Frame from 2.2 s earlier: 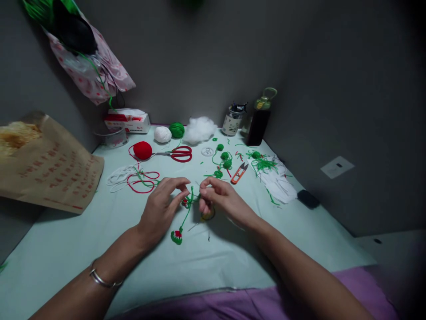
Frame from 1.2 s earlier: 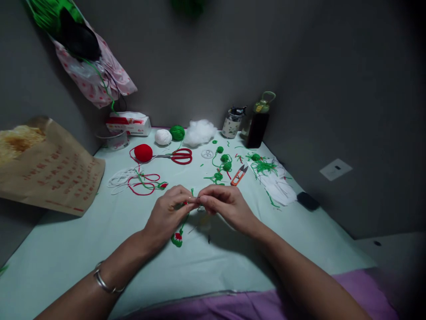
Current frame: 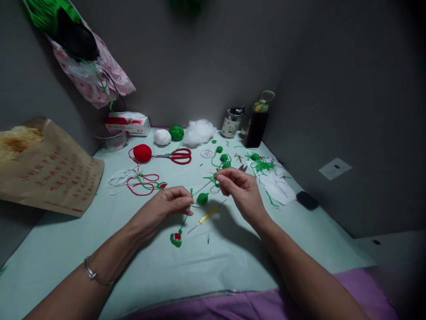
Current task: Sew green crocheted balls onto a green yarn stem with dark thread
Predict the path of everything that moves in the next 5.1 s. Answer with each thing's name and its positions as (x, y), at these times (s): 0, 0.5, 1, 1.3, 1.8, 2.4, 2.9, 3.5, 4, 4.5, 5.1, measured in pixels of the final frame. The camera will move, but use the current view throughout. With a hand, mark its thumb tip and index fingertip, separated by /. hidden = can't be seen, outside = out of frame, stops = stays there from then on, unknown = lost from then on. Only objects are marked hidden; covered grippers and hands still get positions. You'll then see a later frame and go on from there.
green crocheted ball: (202, 199) (202, 199) (202, 199) (202, 199) (202, 199) (202, 200) (186, 185) (187, 186) (191, 188) (193, 186) (189, 189)
needle with dark thread: (207, 184) (190, 205) (201, 191) (196, 192) (196, 186) (228, 185) (199, 199) (196, 202) (196, 198) stops
left hand: (194, 197)/(191, 202) (195, 197)/(198, 200) (197, 204)/(193, 208) (191, 190)/(182, 196) (182, 184)/(173, 181) (202, 203)/(208, 196) (183, 183)/(185, 179) (185, 184)/(184, 179) (194, 194)/(194, 187) (168, 171)/(165, 178) (192, 190)/(194, 182)
right hand: (217, 176)/(216, 182) (192, 215)/(186, 219) (204, 191)/(204, 197) (201, 193)/(201, 199) (211, 186)/(212, 194) (232, 177)/(226, 177) (199, 201)/(201, 205) (196, 203)/(198, 207) (199, 199)/(201, 202) (200, 197)/(202, 201) (198, 201)/(197, 201)

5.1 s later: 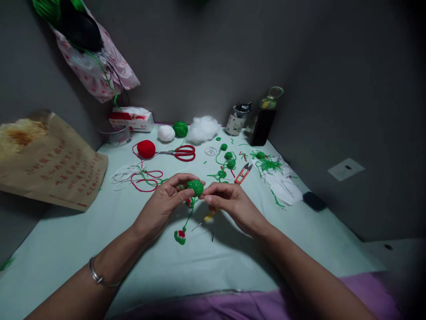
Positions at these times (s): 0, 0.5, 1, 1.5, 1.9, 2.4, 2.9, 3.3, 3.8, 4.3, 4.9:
green crocheted ball: (196, 188) (197, 195) (199, 198) (201, 200) (208, 209) (200, 203) (202, 199) (195, 192) (198, 190) (191, 183) (191, 184)
needle with dark thread: (202, 196) (205, 200) (206, 204) (204, 193) (226, 185) (246, 178) (218, 186) (213, 180) (229, 175) (198, 200) (199, 196)
left hand: (197, 188)/(199, 180) (199, 198)/(201, 188) (202, 206)/(205, 192) (205, 200)/(210, 194) (210, 207)/(216, 200) (201, 196)/(206, 196) (203, 194)/(211, 197) (197, 188)/(201, 187) (200, 193)/(200, 184) (196, 188)/(192, 174) (195, 188)/(190, 179)
right hand: (204, 200)/(202, 199) (204, 204)/(204, 202) (204, 205)/(204, 197) (208, 193)/(205, 194) (233, 166)/(233, 171) (279, 158)/(292, 159) (224, 172)/(217, 177) (219, 181)/(218, 193) (233, 167)/(232, 171) (205, 204)/(199, 212) (201, 199)/(202, 208)

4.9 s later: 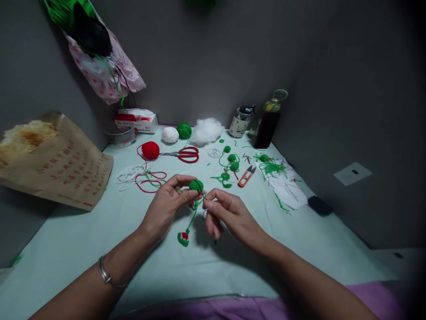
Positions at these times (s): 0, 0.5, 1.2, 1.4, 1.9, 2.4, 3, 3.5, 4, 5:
green crocheted ball: (196, 187) (197, 188) (199, 190) (200, 191) (194, 188) (205, 202) (210, 212) (212, 212) (205, 196) (203, 194)
needle with dark thread: (204, 198) (205, 198) (203, 199) (203, 199) (202, 197) (209, 197) (249, 189) (255, 180) (250, 189) (210, 202)
left hand: (200, 190)/(195, 181) (201, 192)/(193, 184) (203, 194)/(195, 189) (204, 193)/(196, 190) (201, 192)/(195, 184) (211, 207)/(210, 197) (214, 214)/(216, 209) (215, 213)/(218, 207) (207, 200)/(207, 188) (207, 203)/(203, 189)
right hand: (205, 201)/(207, 210) (206, 200)/(208, 211) (204, 201)/(205, 209) (202, 203)/(206, 207) (204, 199)/(202, 199) (211, 196)/(210, 199) (268, 159)/(274, 163) (284, 155)/(291, 158) (259, 170)/(256, 170) (217, 204)/(213, 208)

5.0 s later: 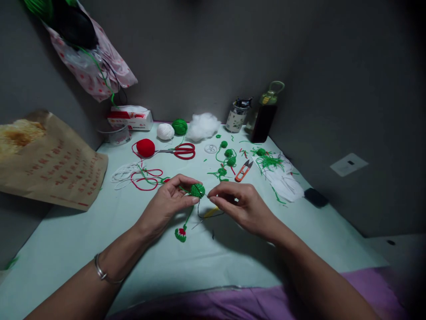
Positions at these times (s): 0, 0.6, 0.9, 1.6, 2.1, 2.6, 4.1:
green crocheted ball: (198, 190) (197, 191) (198, 191) (196, 188) (195, 192) (201, 203) (197, 187)
needle with dark thread: (206, 197) (203, 197) (204, 197) (202, 195) (202, 194) (220, 193) (205, 193)
left hand: (202, 198)/(199, 184) (202, 199)/(198, 186) (202, 198)/(198, 186) (199, 195)/(194, 185) (202, 199)/(198, 187) (202, 212)/(208, 200) (199, 189)/(200, 182)
right hand: (212, 199)/(208, 203) (205, 195)/(209, 200) (207, 196)/(207, 200) (202, 195)/(206, 198) (203, 191)/(206, 195) (233, 166)/(232, 174) (215, 196)/(212, 203)

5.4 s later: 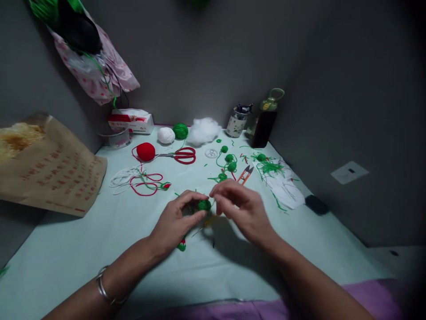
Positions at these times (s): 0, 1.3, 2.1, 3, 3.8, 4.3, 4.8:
green crocheted ball: (204, 205) (200, 199) (198, 200) (204, 219) (205, 232) (203, 212) (202, 205)
needle with dark thread: (212, 201) (210, 203) (206, 205) (206, 210) (207, 222) (209, 209) (208, 204)
left hand: (208, 211)/(209, 201) (204, 205)/(203, 193) (203, 208)/(198, 194) (204, 224)/(202, 214) (209, 241)/(204, 223) (207, 221)/(205, 206) (209, 216)/(204, 203)
right hand: (218, 195)/(217, 199) (219, 201)/(216, 208) (208, 201)/(208, 205) (207, 212)/(210, 216) (208, 222)/(209, 225) (214, 206)/(207, 206) (213, 207)/(205, 207)

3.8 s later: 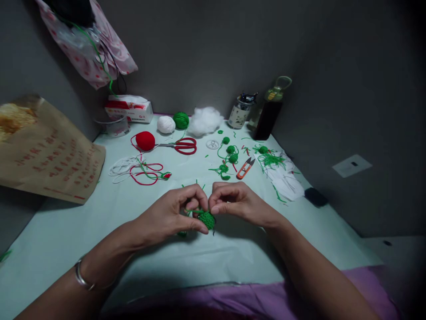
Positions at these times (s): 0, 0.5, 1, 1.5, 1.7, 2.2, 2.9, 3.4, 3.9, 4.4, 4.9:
green crocheted ball: (207, 220) (205, 201) (204, 194) (202, 194) (196, 187) (197, 184) (194, 173) (196, 179) (196, 180) stops
needle with dark thread: (209, 211) (212, 197) (210, 194) (215, 194) (244, 201) (236, 186) (209, 198) (203, 197) stops
left hand: (211, 229)/(206, 212) (209, 210)/(207, 195) (211, 204)/(205, 192) (208, 199)/(205, 192) (204, 193)/(202, 183) (202, 188)/(203, 174) (194, 179)/(195, 169) (199, 185)/(196, 173) (200, 187)/(195, 174) (201, 189)/(196, 179) (202, 189)/(195, 178)
right hand: (210, 211)/(211, 213) (216, 195)/(209, 194) (215, 196)/(207, 196) (230, 190)/(220, 195) (292, 190)/(286, 204) (262, 195)/(260, 197) (214, 205)/(211, 206) (206, 198)/(205, 204) (206, 199)/(205, 205) stops

